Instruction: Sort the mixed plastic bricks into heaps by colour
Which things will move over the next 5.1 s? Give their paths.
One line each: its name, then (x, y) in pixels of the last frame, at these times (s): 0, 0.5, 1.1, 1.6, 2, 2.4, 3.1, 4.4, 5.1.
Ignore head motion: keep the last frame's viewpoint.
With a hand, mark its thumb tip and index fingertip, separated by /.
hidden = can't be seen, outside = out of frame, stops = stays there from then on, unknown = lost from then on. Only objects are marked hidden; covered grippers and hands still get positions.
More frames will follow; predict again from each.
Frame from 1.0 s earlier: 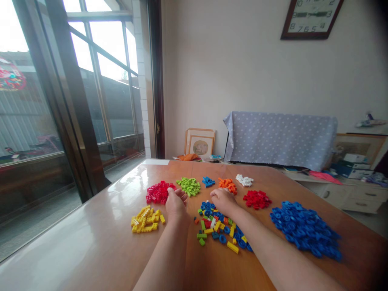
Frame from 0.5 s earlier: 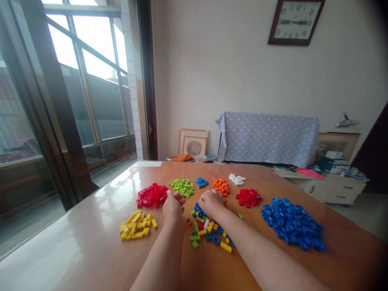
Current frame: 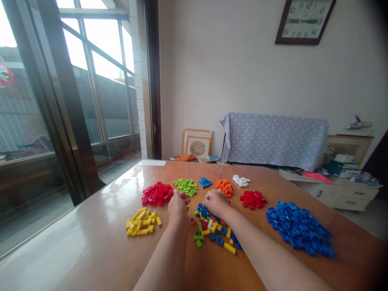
left hand: (177, 190)/(185, 192) (187, 191)/(191, 194) (199, 192)/(199, 197) (201, 193)/(200, 198) (201, 192)/(199, 198) (200, 192)/(199, 197) (198, 191)/(197, 197) (212, 214)/(214, 215) (215, 212)/(216, 214)
right hand: (207, 200)/(207, 203) (226, 194)/(226, 197) (242, 203)/(241, 201) (243, 201)/(243, 198) (245, 178)/(245, 177) unknown

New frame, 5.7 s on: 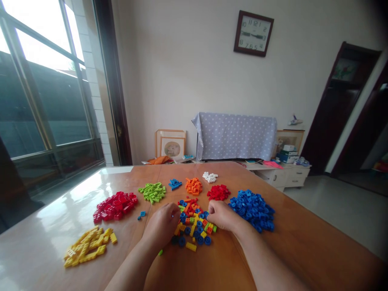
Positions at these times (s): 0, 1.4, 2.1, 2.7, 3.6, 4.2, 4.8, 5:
small lime green brick: (208, 213) (208, 213) (212, 210) (191, 215) (172, 204) (162, 199) hidden hidden
left hand: (179, 212)/(178, 217) (178, 212)/(178, 215) (179, 215)/(181, 218) (191, 219)/(191, 218) (159, 209)/(161, 201) (165, 208)/(163, 198) (170, 204)/(165, 199) (171, 204)/(165, 198)
right hand: (212, 218)/(212, 216) (214, 209)/(210, 207) (212, 212)/(213, 210) (191, 215)/(192, 214) (199, 207)/(197, 206) (199, 206)/(197, 208) stops

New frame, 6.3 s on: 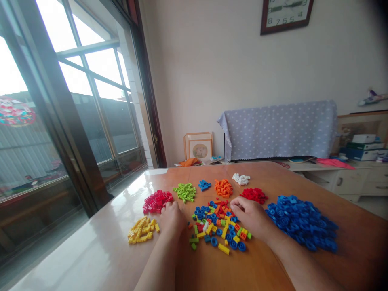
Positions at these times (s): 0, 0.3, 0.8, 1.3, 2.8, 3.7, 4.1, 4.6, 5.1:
left hand: (177, 212)/(178, 208) (176, 211)/(176, 205) (179, 208)/(180, 208) (175, 220)/(177, 217) (212, 221)/(213, 225) (185, 227)/(189, 226) (169, 226)/(170, 230) (170, 226)/(169, 230) (186, 228)/(186, 232)

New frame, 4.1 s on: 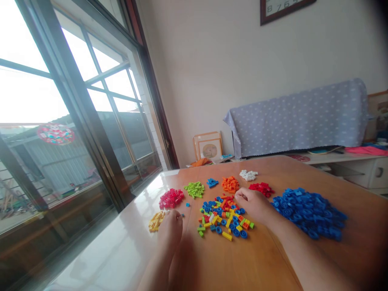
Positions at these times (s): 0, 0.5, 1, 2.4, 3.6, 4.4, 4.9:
left hand: (180, 217)/(181, 220) (181, 217)/(181, 220) (194, 219)/(195, 222) (199, 214)/(202, 213) (181, 214)/(184, 212) (185, 213)/(188, 216) (177, 207)/(180, 205)

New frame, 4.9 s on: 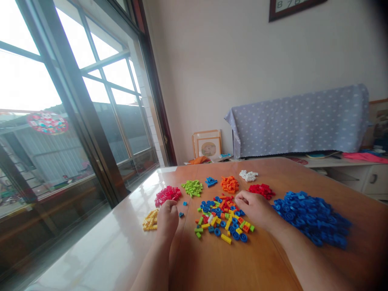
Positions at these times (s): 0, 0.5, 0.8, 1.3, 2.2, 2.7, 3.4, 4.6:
left hand: (173, 206)/(177, 204) (193, 212)/(197, 210) (194, 217)/(198, 216) (197, 227)/(195, 228) (174, 214)/(176, 211) (176, 215)/(178, 213) (176, 212)/(178, 212) (200, 223)/(199, 222)
right hand: (237, 199)/(237, 204) (241, 215)/(245, 221) (244, 218)/(248, 223) (240, 220)/(242, 224) (237, 212)/(238, 215) (237, 212)/(238, 215) (237, 214)/(238, 215) (235, 216)/(238, 218)

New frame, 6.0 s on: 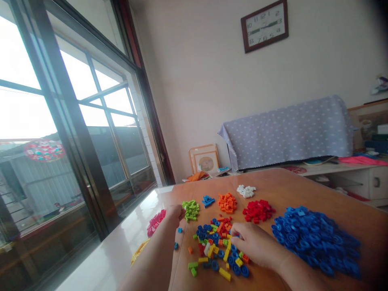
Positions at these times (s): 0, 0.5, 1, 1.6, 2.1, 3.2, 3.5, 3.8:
small orange brick: (190, 251) (190, 251) (190, 251) (194, 243) (197, 237) hidden hidden (223, 208)
left hand: (183, 202)/(182, 204) (181, 212)/(179, 209) (188, 240)/(189, 238) (190, 254)/(191, 250) (198, 240)/(198, 239) (190, 228)/(190, 232) (192, 230)/(193, 234) (193, 230)/(193, 234)
right hand: (235, 239)/(236, 242) (235, 239)/(236, 243) (236, 240)/(238, 244) (235, 242)/(238, 246) (229, 238)/(230, 242) (223, 226)/(226, 231) (224, 218)/(227, 221) (225, 207)/(226, 209)

